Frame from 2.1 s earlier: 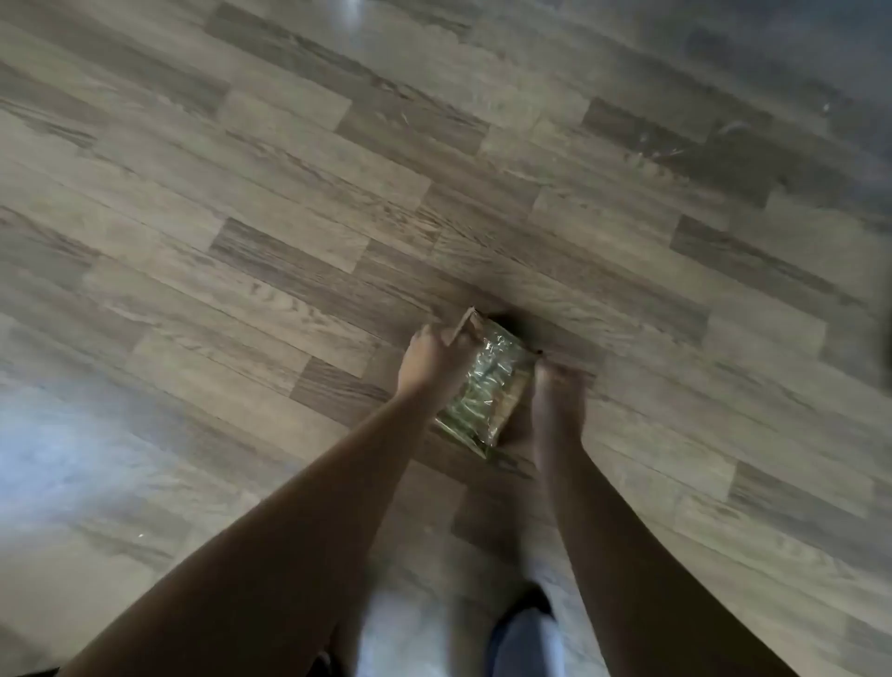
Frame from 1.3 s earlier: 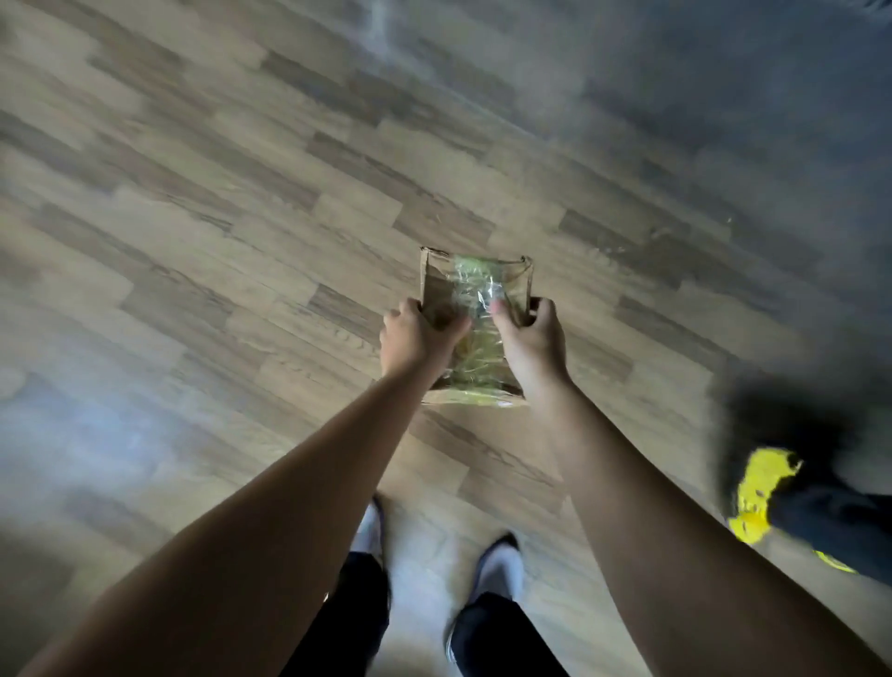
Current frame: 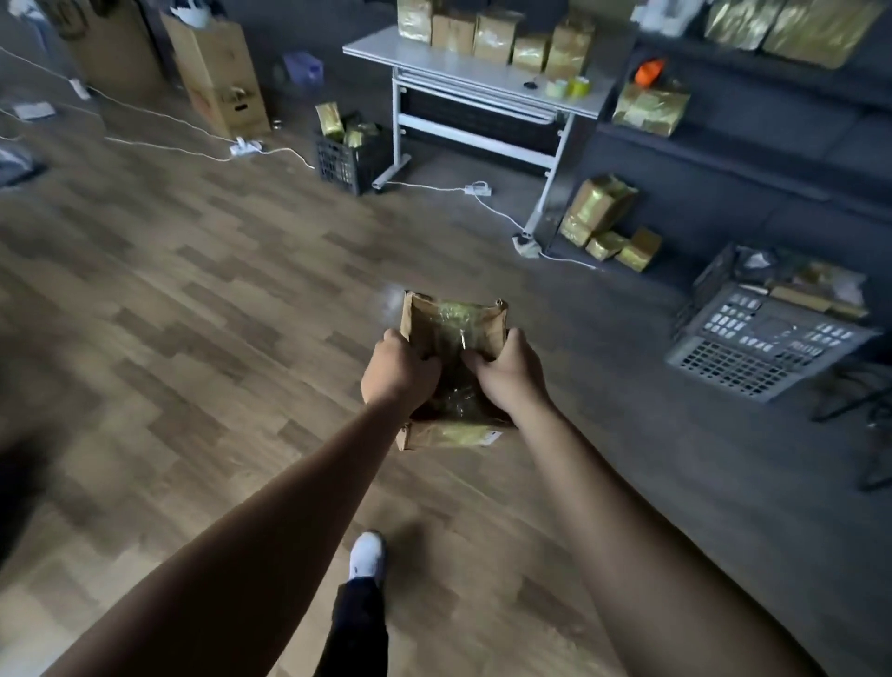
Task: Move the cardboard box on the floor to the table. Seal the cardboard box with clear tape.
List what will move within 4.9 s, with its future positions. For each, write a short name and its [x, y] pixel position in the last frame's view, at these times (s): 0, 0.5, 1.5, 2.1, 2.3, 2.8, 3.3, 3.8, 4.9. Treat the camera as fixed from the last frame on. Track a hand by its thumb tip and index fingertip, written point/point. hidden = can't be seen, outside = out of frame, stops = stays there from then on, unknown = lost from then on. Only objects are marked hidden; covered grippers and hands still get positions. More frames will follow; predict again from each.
small dented cardboard box: [454, 370] [425, 173] [435, 44] [456, 16] [468, 20] [474, 34] [473, 45] [480, 43] [496, 51]
left hand: [432, 356]/[401, 347] [431, 168]/[394, 165] [433, 35]/[419, 46] [446, 2]/[447, 13] [459, 5]/[457, 17] [467, 22]/[466, 33] [463, 41]/[464, 45] [472, 41]/[474, 40] [491, 42]/[489, 41]
right hand: [463, 348]/[493, 345] [435, 152]/[457, 163] [443, 32]/[453, 42] [464, 10]/[475, 19] [475, 12]/[484, 23] [481, 26]/[487, 39] [483, 33]/[489, 42] [488, 30]/[489, 35] [495, 42]/[494, 41]

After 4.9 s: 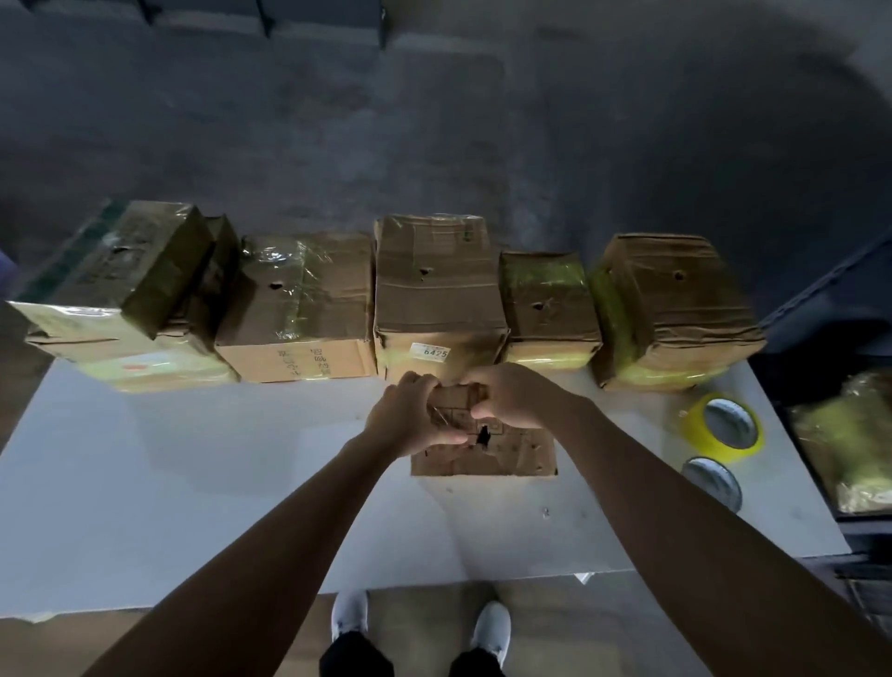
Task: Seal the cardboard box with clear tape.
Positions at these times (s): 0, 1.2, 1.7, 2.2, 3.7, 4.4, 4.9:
clear tape roll: [709, 484] [709, 484] [709, 484] [710, 474] [524, 375] [502, 390] [494, 405]
left hand: [466, 436]/[438, 388] [534, 406]/[533, 381] [646, 443]/[647, 425] [643, 466]/[644, 463] [492, 353]/[494, 369] [464, 393]/[457, 392] [434, 408]/[433, 413]
right hand: [472, 413]/[457, 389] [553, 384]/[556, 371] [678, 437]/[675, 428] [691, 486]/[693, 490] [541, 387]/[546, 359] [510, 407]/[499, 361] [488, 418]/[474, 374]

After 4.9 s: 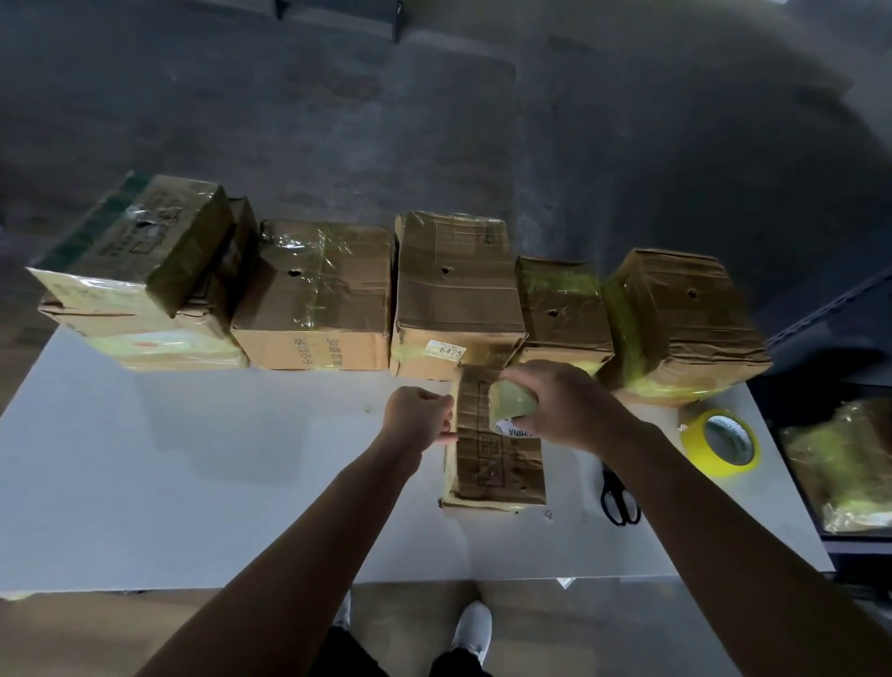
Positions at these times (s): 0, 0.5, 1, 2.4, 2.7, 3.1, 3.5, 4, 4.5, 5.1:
small dented cardboard box: [493, 442] [492, 442] [492, 447] [499, 449] [503, 444] [505, 437] [502, 437] [508, 438] [466, 426] [440, 436]
clear tape roll: [513, 408] [503, 414] [491, 414] [502, 407] [536, 411] [551, 408] [568, 431] [555, 440] [511, 422] [441, 411]
left hand: [452, 406]/[451, 412] [437, 409]/[441, 412] [447, 409]/[447, 437] [462, 408]/[466, 423] [475, 403]/[471, 419] [482, 397]/[466, 412] [490, 405]/[469, 413] [505, 413]/[492, 402] [515, 456]/[474, 385] [403, 416]/[411, 420]
right hand: [507, 420]/[496, 376] [493, 423]/[491, 400] [478, 424]/[472, 397] [512, 427]/[495, 378] [542, 426]/[531, 380] [554, 421]/[552, 377] [561, 447]/[558, 399] [558, 456]/[550, 421] [515, 429]/[508, 402] [446, 422]/[430, 371]

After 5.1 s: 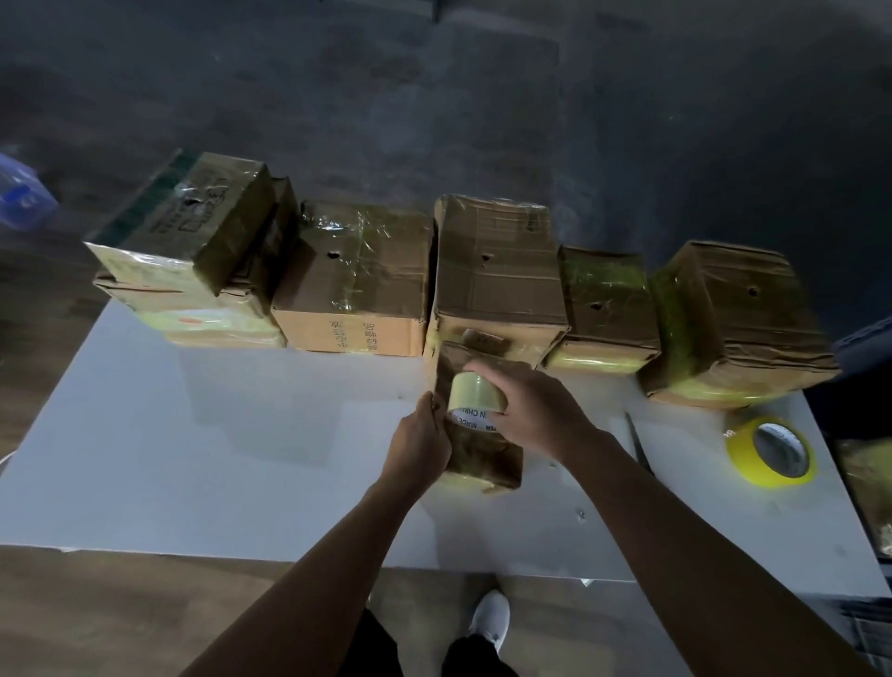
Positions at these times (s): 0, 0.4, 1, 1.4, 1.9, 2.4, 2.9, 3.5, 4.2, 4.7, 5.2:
small dented cardboard box: [474, 426] [471, 416] [477, 417] [483, 416] [482, 414] [474, 415] [467, 408] [458, 411] stops
clear tape roll: [475, 401] [500, 405] [513, 405] [522, 408] [550, 412] [556, 426] [544, 416] [484, 386] [473, 394] [503, 388] [517, 423]
left hand: [439, 405]/[446, 408] [450, 413]/[460, 417] [453, 388]/[439, 398] [486, 435]/[481, 410] [508, 466]/[484, 412] [525, 471]/[496, 398] [520, 453]/[485, 389] [455, 386]/[448, 373] [421, 370]/[416, 390] [439, 373]/[414, 390] [458, 393]/[428, 398]
right hand: [483, 413]/[469, 360] [491, 414]/[488, 364] [512, 419]/[506, 375] [517, 425]/[514, 366] [539, 430]/[548, 383] [541, 438]/[552, 397] [540, 432]/[548, 395] [489, 400]/[479, 351] [479, 403]/[463, 347] [507, 398]/[499, 358] [513, 438]/[512, 398]

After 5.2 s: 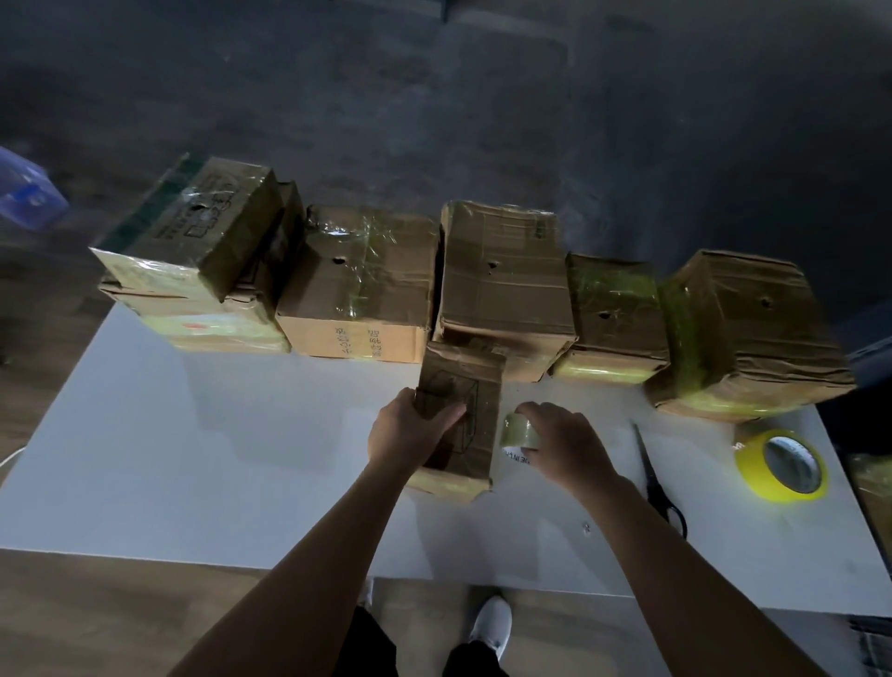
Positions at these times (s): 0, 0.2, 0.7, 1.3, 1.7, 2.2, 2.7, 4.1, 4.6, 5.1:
clear tape roll: [521, 434] [525, 415] [464, 413] [455, 416] [452, 417] [479, 418] [507, 418] [529, 441] [528, 446] [523, 463]
left hand: [462, 403]/[432, 407] [458, 404]/[450, 420] [430, 396]/[420, 397] [409, 397]/[402, 403] [425, 407]/[407, 417] [438, 401]/[410, 415] [444, 412]/[406, 415] [474, 482]/[506, 427] [496, 470]/[498, 415] [491, 476]/[511, 430]
right hand: [517, 449]/[517, 408] [512, 433]/[519, 383] [466, 431]/[468, 388] [462, 433]/[461, 387] [461, 431]/[448, 378] [471, 433]/[474, 374] [503, 436]/[502, 392] [539, 447]/[533, 409] [521, 466]/[536, 437] [515, 478]/[531, 450]

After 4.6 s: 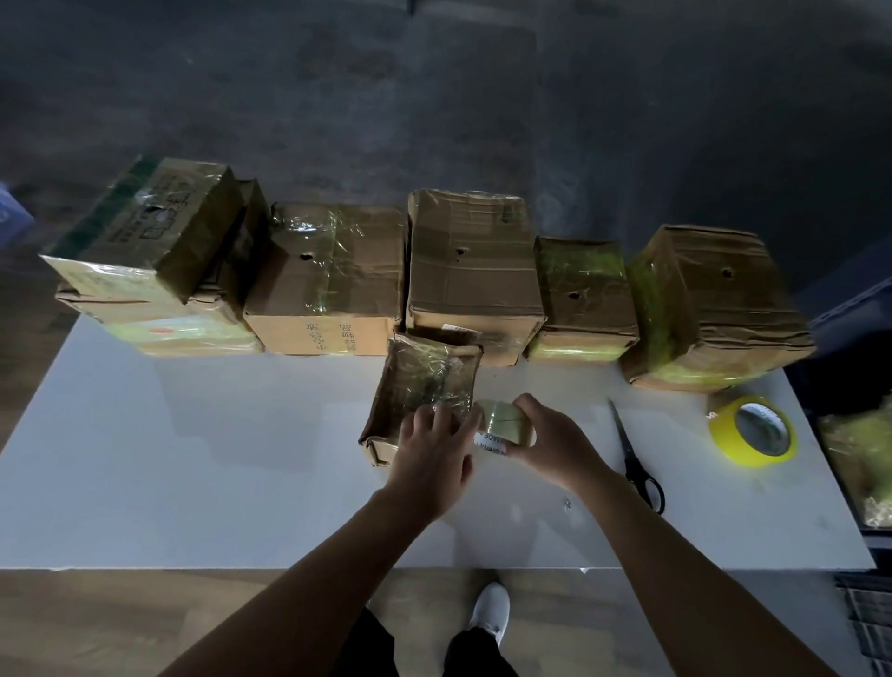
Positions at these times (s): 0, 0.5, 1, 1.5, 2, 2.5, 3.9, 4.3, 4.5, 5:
small dented cardboard box: [421, 398] [423, 396] [423, 399] [423, 399] [397, 394] [394, 407] [391, 393] [404, 387] [412, 388] [421, 404]
clear tape roll: [502, 427] [499, 445] [501, 450] [501, 450] [421, 485] [424, 488] [408, 490] [408, 486] [401, 499] [426, 507]
black scissors: [636, 466] [636, 466] [636, 466] [633, 458] [538, 465] [499, 446] [448, 442] [453, 437] [455, 438] [486, 457]
left hand: [473, 453]/[473, 399] [469, 460]/[486, 414] [462, 457]/[478, 413] [441, 477]/[459, 437] [375, 466]/[410, 444] [418, 474]/[381, 456] [410, 485]/[377, 442] [408, 478]/[372, 430] [407, 489]/[369, 424] [419, 501]/[401, 481]
right hand: [498, 448]/[511, 418] [494, 460]/[508, 432] [547, 442]/[550, 415] [642, 481]/[649, 470] [559, 491]/[544, 472] [528, 456]/[500, 451] [452, 459]/[449, 447] [461, 460]/[461, 446] [461, 461]/[467, 448] [492, 485]/[487, 463]

